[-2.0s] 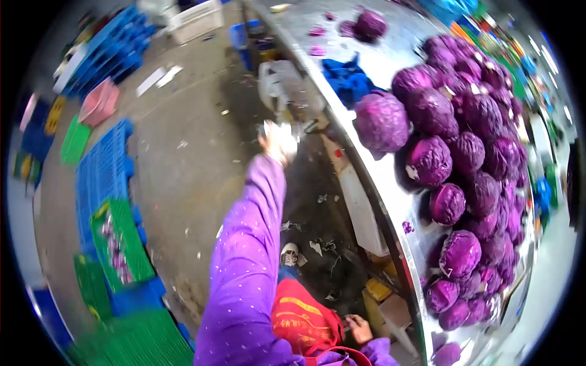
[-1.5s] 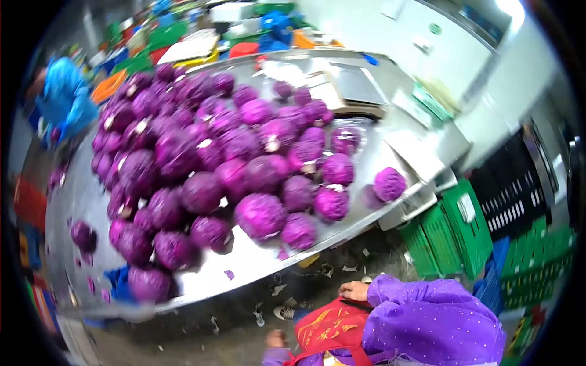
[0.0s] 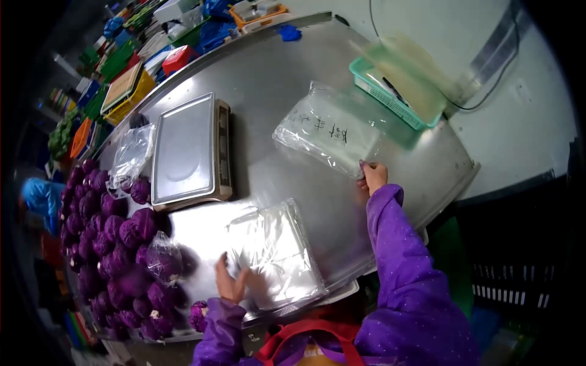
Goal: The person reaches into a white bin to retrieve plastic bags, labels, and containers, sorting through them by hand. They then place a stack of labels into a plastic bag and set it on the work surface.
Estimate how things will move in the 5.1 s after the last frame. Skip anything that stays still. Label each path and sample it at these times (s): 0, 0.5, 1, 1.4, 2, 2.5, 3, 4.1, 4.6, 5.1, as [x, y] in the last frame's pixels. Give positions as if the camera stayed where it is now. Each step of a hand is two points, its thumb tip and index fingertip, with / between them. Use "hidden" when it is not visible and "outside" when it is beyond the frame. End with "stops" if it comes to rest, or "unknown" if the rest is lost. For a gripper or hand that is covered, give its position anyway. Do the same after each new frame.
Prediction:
clear bag of labels with black handwriting: [330, 131] [337, 127] [323, 130] [327, 129] [327, 151] [327, 153] [304, 97] [292, 77] stops
left hand: [242, 270]/[225, 256] [296, 124]/[288, 110] [291, 122]/[282, 109] [300, 117]/[298, 113] [294, 154]/[284, 145] [289, 154]/[275, 150] [288, 111]/[290, 96] [384, 269]/[381, 261] [365, 231]/[354, 227] [364, 233]/[356, 226]
right hand: [364, 163]/[364, 168] [362, 170]/[363, 173] [335, 104]/[337, 85] [326, 122]/[324, 102] [336, 140]/[328, 125] [311, 109]/[312, 109] [409, 106]/[406, 103] [439, 272]/[442, 267] [448, 306]/[446, 304] [444, 298]/[442, 296]

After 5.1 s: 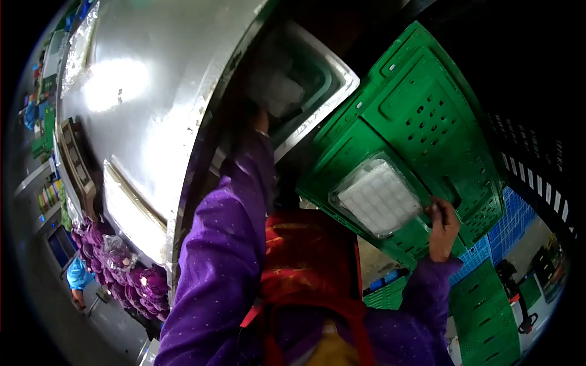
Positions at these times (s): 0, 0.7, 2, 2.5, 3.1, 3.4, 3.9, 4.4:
clear clamshell box with label strips: [275, 87] [259, 93] [352, 118] [317, 134] [332, 137] [347, 130] [349, 124] [346, 122]
left hand: [265, 109]/[253, 105] [219, 110]/[225, 101] [295, 144]/[304, 125] [279, 150]/[313, 124] [300, 124]/[331, 117] [316, 112]/[342, 112] [318, 121]/[342, 114] [306, 118]/[336, 113]
right hand: [435, 207]/[433, 201] [432, 191]/[429, 186] [384, 147]/[394, 101] [344, 142]/[358, 108] [333, 171]/[339, 117] [389, 150]/[389, 103] [352, 154]/[367, 111] [422, 129]/[402, 110]

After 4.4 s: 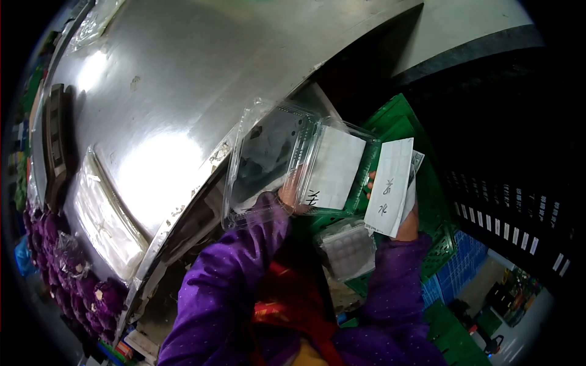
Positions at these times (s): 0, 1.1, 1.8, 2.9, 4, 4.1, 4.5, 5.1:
clear clamshell box with label strips: [333, 170] [340, 172] [340, 173] [399, 171] [405, 181] stops
large clear bag holding white label sheets: hidden hidden hidden [284, 119] [304, 154] [305, 159] [303, 189] [306, 201]
folded stack of white label sheets: hidden hidden hidden hidden [298, 146] [300, 153] [301, 171] [305, 177]
left hand: [303, 161]/[327, 161] [312, 174]/[324, 163] [325, 172]/[310, 147] [337, 164]/[336, 146] [254, 170]/[262, 166] [264, 184]/[263, 176] [279, 211]/[266, 196] [268, 229]/[274, 212]
right hand: [401, 180]/[387, 165] [351, 183]/[365, 155] [368, 194]/[368, 182] [401, 214]/[400, 206] [350, 186]/[350, 165] [353, 185]/[350, 170] [390, 210]/[390, 206] [396, 219]/[399, 212]

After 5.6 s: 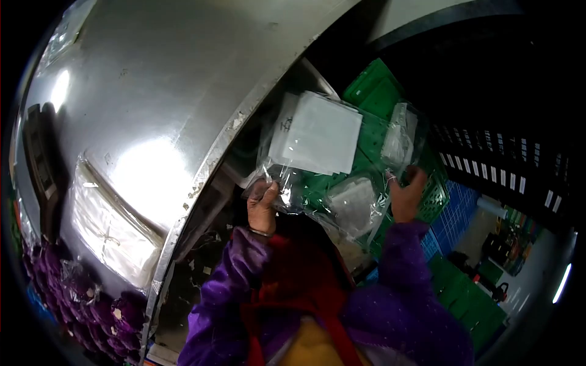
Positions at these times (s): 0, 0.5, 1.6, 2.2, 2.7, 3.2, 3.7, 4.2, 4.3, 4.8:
large clear bag holding white label sheets: [322, 157] [327, 159] [312, 166] [312, 170] [316, 172] [303, 177] [321, 154] stops
folded stack of white label sheets: [322, 134] [317, 142] [335, 141] [358, 146] [360, 157] [348, 173] [393, 164] [389, 133] [384, 133] [361, 120]
left hand: [276, 187]/[275, 187] [292, 206]/[290, 203] [265, 178]/[276, 168] [266, 181]/[272, 174] [271, 190]/[270, 175] [322, 180]/[314, 144] [340, 162]/[347, 147] [363, 136]/[364, 129] [362, 134]/[363, 128] [339, 115]/[347, 112]
right hand: [393, 175]/[408, 167] [386, 165]/[369, 157] [376, 155]/[371, 144] [390, 141]/[386, 131] [393, 139]/[390, 139] [369, 166]/[371, 161] [412, 138]/[412, 131] [383, 98]/[379, 97] [378, 100]/[374, 99] [390, 139]/[395, 130]

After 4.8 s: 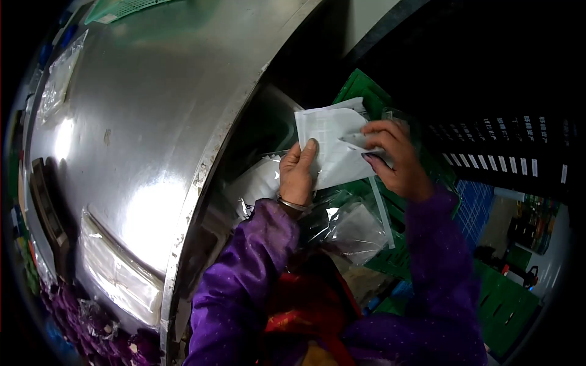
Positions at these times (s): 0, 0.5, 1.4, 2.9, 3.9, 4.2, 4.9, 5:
large clear bag holding white label sheets: [279, 194] [279, 194] [279, 194] [279, 194] [299, 188] [296, 191] [270, 191] [287, 189]
folded stack of white label sheets: [334, 145] [345, 126] [350, 142] [340, 149] [397, 180] [383, 201] [328, 206] [322, 209]
left hand: [311, 144]/[321, 137] [315, 144]/[318, 142] [305, 143]/[307, 144] [326, 154]/[323, 142] [323, 172]/[311, 157] [345, 184]/[342, 180] [271, 187]/[247, 167] [252, 189]/[243, 178]
right hand: [370, 159]/[371, 149] [388, 132]/[387, 125] [398, 189]/[390, 177] [383, 190]/[384, 175] [419, 158]/[418, 145] [399, 176]/[396, 165] [356, 190]/[351, 179] [351, 193]/[346, 180]

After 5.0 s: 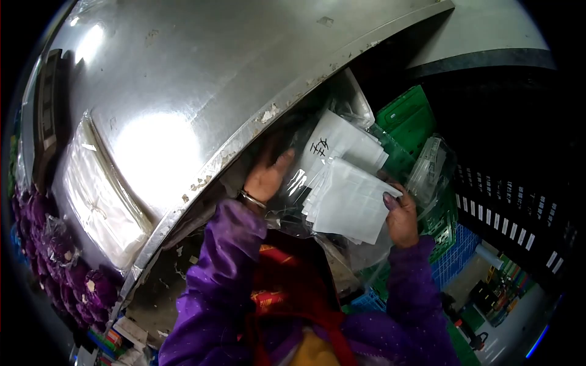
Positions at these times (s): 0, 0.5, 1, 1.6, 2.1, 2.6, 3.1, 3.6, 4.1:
large clear bag holding white label sheets: [339, 169] [338, 175] [344, 177] [342, 173] [345, 171] [327, 148] [343, 167] [335, 172] [335, 180]
folded stack of white label sheets: [353, 201] [343, 204] [343, 227] [360, 219] [329, 157] [313, 135] [334, 162] [332, 170] [329, 185]
left hand: [295, 154]/[287, 139] [295, 170]/[295, 167] [286, 162]/[288, 152] [286, 161]/[289, 153] [286, 162]/[292, 157] [273, 129]/[267, 113] [300, 172]/[291, 134] [296, 183]/[296, 146] [298, 183]/[301, 151]
right hand: [387, 196]/[385, 182] [377, 206]/[375, 191] [379, 248]/[372, 233] [398, 223]/[402, 202] [418, 178]/[413, 167] [407, 228]/[409, 218] [406, 206]/[402, 174] [383, 177]/[371, 165] [366, 203]/[365, 177]

